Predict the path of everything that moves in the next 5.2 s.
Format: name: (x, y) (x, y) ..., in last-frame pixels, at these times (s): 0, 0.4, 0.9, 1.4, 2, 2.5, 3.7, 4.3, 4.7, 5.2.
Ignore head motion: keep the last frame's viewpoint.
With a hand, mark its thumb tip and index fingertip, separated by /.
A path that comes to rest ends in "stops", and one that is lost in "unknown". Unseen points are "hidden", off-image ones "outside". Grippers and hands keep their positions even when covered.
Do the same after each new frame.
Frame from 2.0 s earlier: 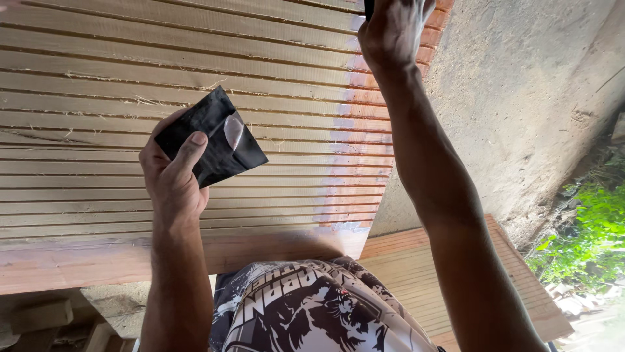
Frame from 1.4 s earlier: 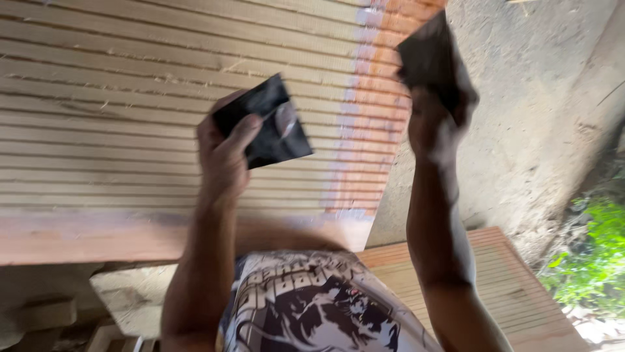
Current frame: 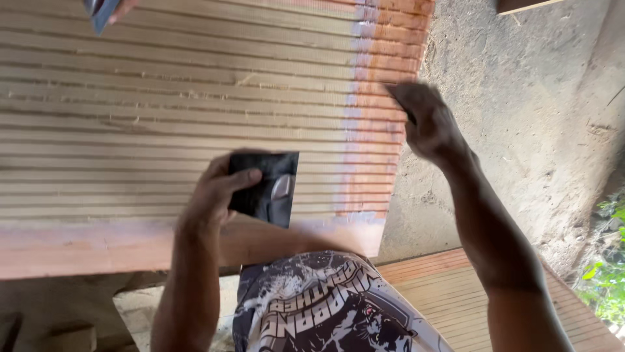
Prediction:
dark metal scraper with a blob of putty: (265, 186) (266, 177) (270, 172) (292, 170) (309, 214) (261, 159) (279, 187) (265, 186) (257, 187) (256, 184)
dark metal scraper: (402, 100) (411, 13) (404, 26) (393, 159) (384, 239) (354, 230) (392, 165) (385, 149) (375, 139) (379, 127)
left hand: (260, 171)/(267, 156) (261, 169)/(263, 151) (265, 163)/(264, 147) (285, 161)/(284, 141) (307, 204)/(314, 181) (261, 171)/(267, 158) (278, 183)/(289, 172) (261, 183)/(266, 168) (255, 182)/(258, 165) (253, 180)/(256, 162)
right hand: (412, 106)/(385, 88) (407, 45)/outside (398, 46)/(387, 1) (387, 167)/(383, 135) (374, 232)/(365, 224) (342, 257)/(333, 240) (388, 174)/(378, 153) (378, 156)/(371, 139) (369, 149)/(361, 126) (371, 137)/(364, 113)

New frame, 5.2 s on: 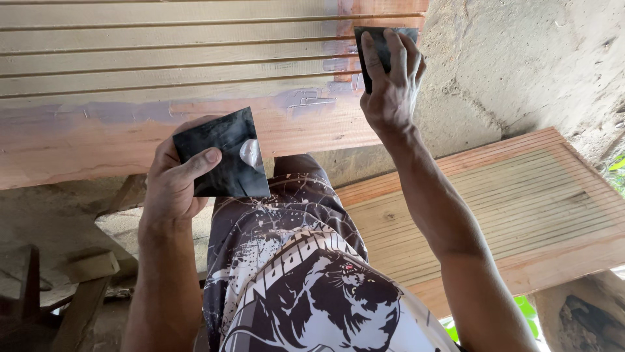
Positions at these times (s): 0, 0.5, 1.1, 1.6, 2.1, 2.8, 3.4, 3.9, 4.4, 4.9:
dark metal scraper with a blob of putty: (223, 154) (223, 155) (218, 158) (215, 160) (219, 167) (266, 185) (230, 178) (211, 174) (206, 168) (201, 167)
dark metal scraper: (386, 56) (383, 69) (374, 50) (378, 19) (372, 29) (331, 227) (340, 211) (358, 58) (360, 55) (367, 48)
left hand: (216, 151)/(219, 123) (217, 154)/(219, 129) (212, 153)/(214, 129) (210, 159)/(209, 136) (216, 161)/(214, 136) (261, 185)/(266, 152) (228, 176)/(232, 142) (207, 169)/(204, 140) (202, 165)/(197, 136) (197, 164)/(192, 136)
right hand: (375, 69)/(366, 35) (377, 89)/(364, 51) (367, 62)/(352, 31) (372, 36)/outside (374, 36)/outside (331, 235)/(319, 209) (348, 216)/(320, 222) (354, 68)/(337, 39) (359, 68)/(343, 33) (366, 55)/(349, 23)

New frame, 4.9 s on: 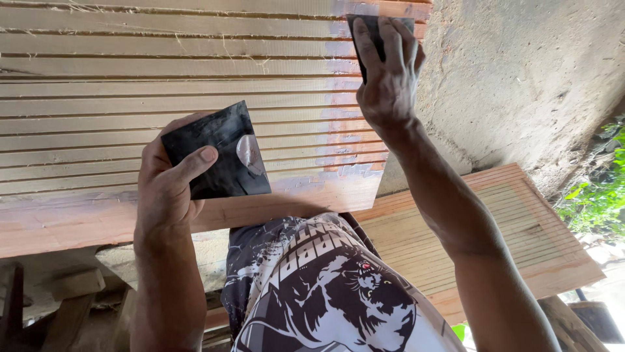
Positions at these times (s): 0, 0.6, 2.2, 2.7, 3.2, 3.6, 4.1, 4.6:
dark metal scraper with a blob of putty: (217, 153) (215, 152) (210, 146) (212, 145) (213, 148) (214, 148) (208, 155) (202, 150)
dark metal scraper: (379, 45) (402, 9) outside outside outside outside outside outside
left hand: (213, 149)/(209, 121) (212, 148)/(206, 121) (203, 142)/(196, 115) (205, 142)/(200, 115) (206, 145)/(201, 116) (206, 146)/(204, 113) (198, 152)/(196, 122) (195, 150)/(191, 118)
right hand: (376, 52)/(362, 20) (403, 15)/outside outside unknown

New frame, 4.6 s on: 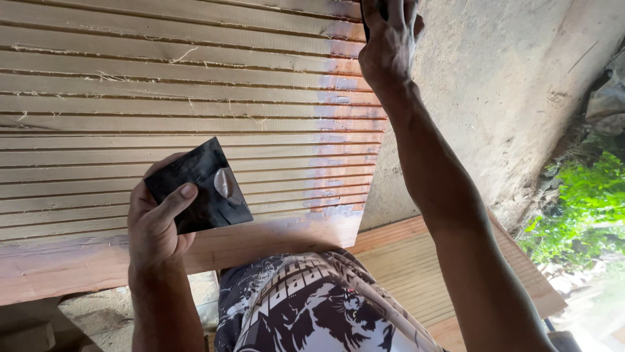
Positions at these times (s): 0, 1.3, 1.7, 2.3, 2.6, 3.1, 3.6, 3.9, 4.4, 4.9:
dark metal scraper with a blob of putty: (198, 188) (200, 198) (197, 195) (273, 207) (263, 201) (250, 227) (162, 217) (212, 217) (242, 211) (147, 178)
dark metal scraper: (379, 12) hidden hidden (338, 197) (317, 197) (326, 214) (271, 237) (272, 258) (318, 216) (319, 175)
left hand: (192, 188)/(188, 160) (193, 196)/(186, 170) (190, 196)/(184, 170) (271, 202)/(268, 176) (264, 200)/(255, 171) (233, 210)/(243, 190) (147, 227)/(142, 200) (190, 216)/(191, 183) (229, 200)/(240, 175) (133, 172)/(138, 145)

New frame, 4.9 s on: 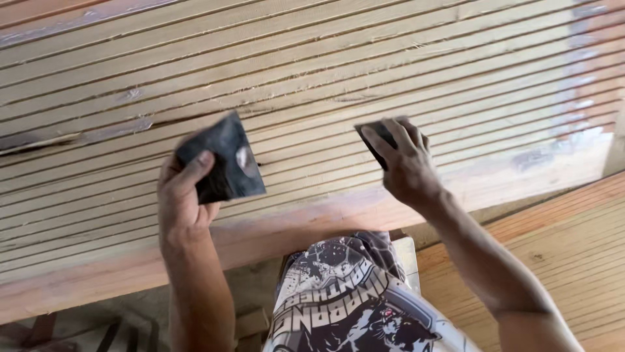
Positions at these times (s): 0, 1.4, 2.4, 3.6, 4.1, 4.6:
dark metal scraper with a blob of putty: (221, 159) (253, 166) (265, 172) (278, 163) stops
dark metal scraper: (383, 140) (375, 109) (345, 124) (365, 114) (387, 117) (388, 103)
left hand: (209, 155)/(212, 133) (242, 161)/(242, 142) (253, 166)/(252, 147) (269, 160)/(266, 142) stops
right hand: (382, 151)/(360, 131) (368, 122)/(358, 96) (346, 137)/(334, 112) (359, 130)/(351, 96) (379, 130)/(371, 109) (381, 119)/(370, 96)

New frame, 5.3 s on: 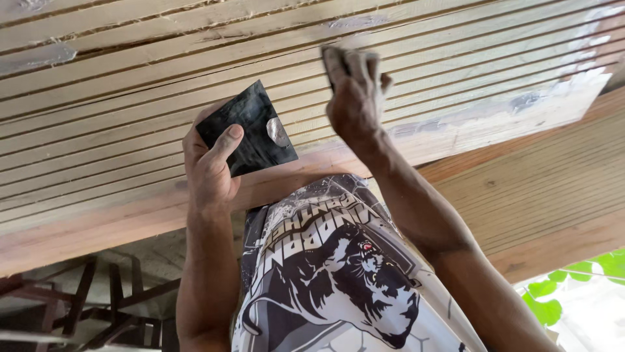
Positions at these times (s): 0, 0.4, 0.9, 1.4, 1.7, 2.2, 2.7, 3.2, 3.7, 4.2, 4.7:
dark metal scraper with a blob of putty: (247, 130) (236, 128) (239, 134) (245, 133) (244, 137) (219, 180) (203, 293) outside outside (172, 261) (234, 229)
dark metal scraper: (350, 68) (416, 29) (406, 20) (350, 58) (303, 91) (308, 170) (210, 242) (187, 282) (189, 278) (279, 243) (309, 239)
left hand: (237, 129)/(233, 108) (228, 125)/(221, 104) (229, 131)/(222, 111) (236, 131)/(229, 111) (233, 135)/(224, 113) (207, 188)/(194, 155) (183, 300)/(182, 268) outside outside (161, 262)/(159, 238) (231, 225)/(236, 206)
right hand: (346, 82)/(335, 55) (435, 37)/(400, 24) (436, 15)/(396, 12) unknown

